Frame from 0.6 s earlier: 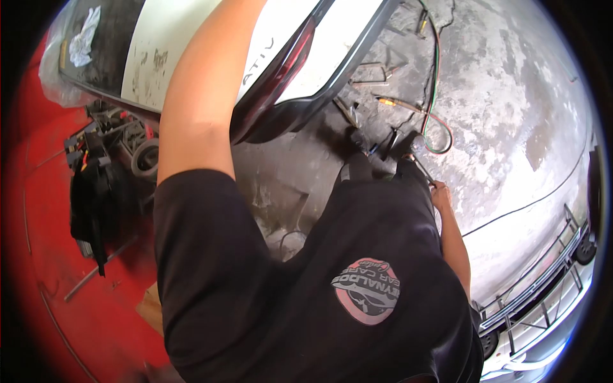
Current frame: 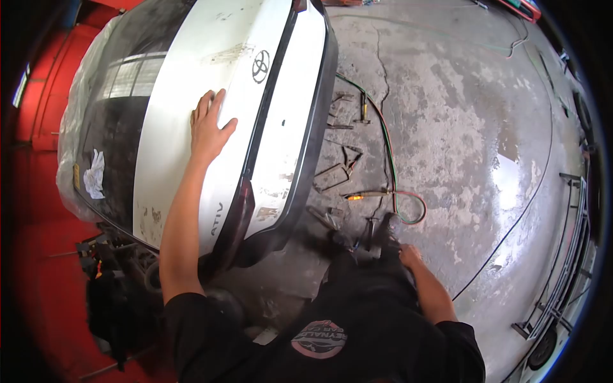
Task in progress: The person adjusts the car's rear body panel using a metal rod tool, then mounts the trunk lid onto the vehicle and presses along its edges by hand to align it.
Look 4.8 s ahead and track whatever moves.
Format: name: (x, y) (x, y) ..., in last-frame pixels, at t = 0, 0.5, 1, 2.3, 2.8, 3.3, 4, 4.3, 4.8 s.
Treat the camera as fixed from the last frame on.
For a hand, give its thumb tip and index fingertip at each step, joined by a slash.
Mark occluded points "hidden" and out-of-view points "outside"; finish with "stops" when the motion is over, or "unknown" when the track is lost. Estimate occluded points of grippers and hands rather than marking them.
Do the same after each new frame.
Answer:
white Toyota trunk lid: (247, 81) (238, 98) (226, 104) (243, 87) (248, 90) (246, 98) (250, 89) (245, 82) (249, 83)
metal T-handle rod tool: (397, 241) (390, 217) (378, 192) hidden hidden (350, 240) stops
left hand: (234, 119)/(223, 91) (235, 117)/(226, 92) (236, 117)/(223, 92) (233, 117)/(222, 87) (233, 112)/(218, 86) (244, 67)/(218, 63) (258, 64)/(230, 61) (255, 35)/(224, 43) (270, 48)/(240, 52)
right hand: (399, 251)/(399, 249) (391, 218)/(391, 217) (378, 192)/(378, 192) (410, 176)/(408, 172) (271, 33)/(253, 22) (266, 26)/(247, 15) (274, 22)/(252, 20) (262, 24)/(239, 14) (277, 34)/(254, 25)

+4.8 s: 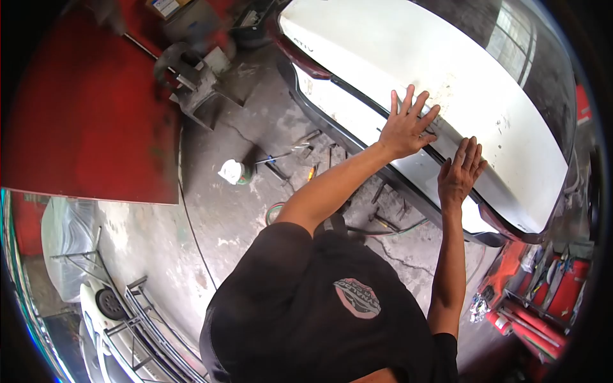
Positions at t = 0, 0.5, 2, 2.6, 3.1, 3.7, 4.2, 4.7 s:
left hand: (435, 141)/(438, 108) (369, 194)/(371, 174) (349, 222)/(347, 218) (332, 206)/(333, 198) (501, 200)/(513, 175) (499, 197)/(509, 173) (496, 193)/(508, 171) (407, 230)/(411, 213)
right hand: (451, 159)/(467, 138) (428, 201)/(435, 178) (384, 290)/(387, 290) (403, 282)/(404, 280) (474, 246)/(481, 242) (480, 231)/(494, 229) (478, 230)/(488, 225) (403, 294)/(406, 287)

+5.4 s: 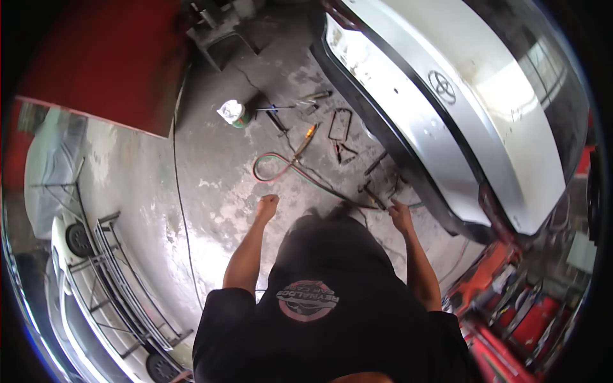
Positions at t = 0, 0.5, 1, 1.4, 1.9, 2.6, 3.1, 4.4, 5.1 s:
left hand: (278, 200)/(278, 200) (267, 191)/(267, 194) (278, 101)/(278, 109) (319, 17)/(323, 25) (326, 14)/(325, 23) (325, 27)/(324, 26) (332, 36)/(328, 20) (289, 154)/(290, 156) (309, 145)/(308, 146)
right hand: (391, 210)/(391, 200) (433, 58)/(435, 40) (417, 47)/(433, 29) (417, 47)/(429, 25) (411, 42)/(424, 20) (405, 39)/(422, 20) (415, 44)/(423, 20) (416, 43)/(424, 21) (427, 52)/(425, 23)

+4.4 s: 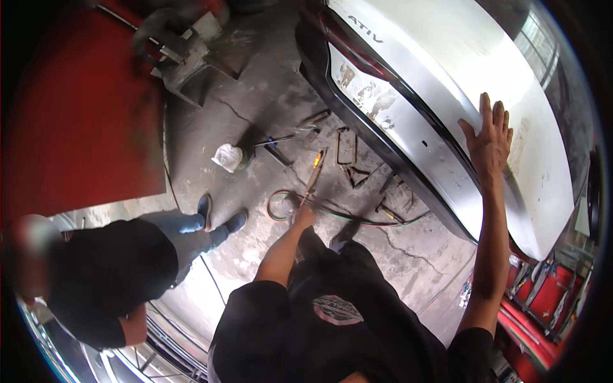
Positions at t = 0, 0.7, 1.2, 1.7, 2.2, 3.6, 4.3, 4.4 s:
left hand: (311, 212)/(311, 213) (330, 200)/(328, 200) (341, 77)/(327, 59) (348, 64)/(330, 47) (348, 61)/(340, 47) (343, 149)/(340, 138) (305, 220)/(306, 215) (320, 237)/(321, 231)
right hand: (470, 121)/(486, 96) (481, 134)/(486, 98) (474, 132)/(483, 94) (473, 129)/(482, 93) (475, 132)/(482, 94) (476, 132)/(482, 94) (404, 254)/(404, 235) (393, 282)/(392, 266)

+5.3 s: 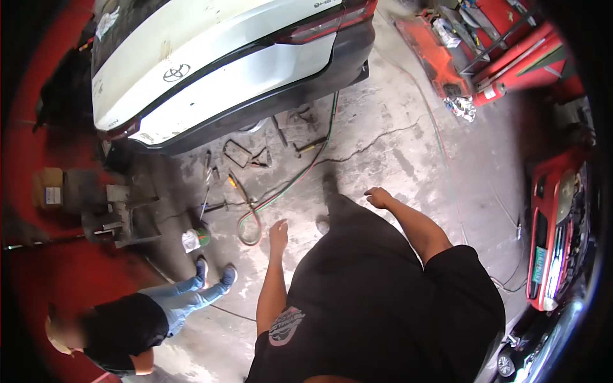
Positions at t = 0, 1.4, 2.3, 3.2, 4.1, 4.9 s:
left hand: (285, 225)/(285, 221) (349, 204)/(341, 204) (353, 195)/(346, 196) (361, 175)/(357, 176) (367, 189)/(362, 190) (362, 197)/(360, 198)
right hand: (367, 198)/(364, 194) (317, 45)/(326, 41) (318, 48)/(319, 42) (401, 128)/(395, 125) (401, 136)/(394, 136) (395, 131)/(387, 135)

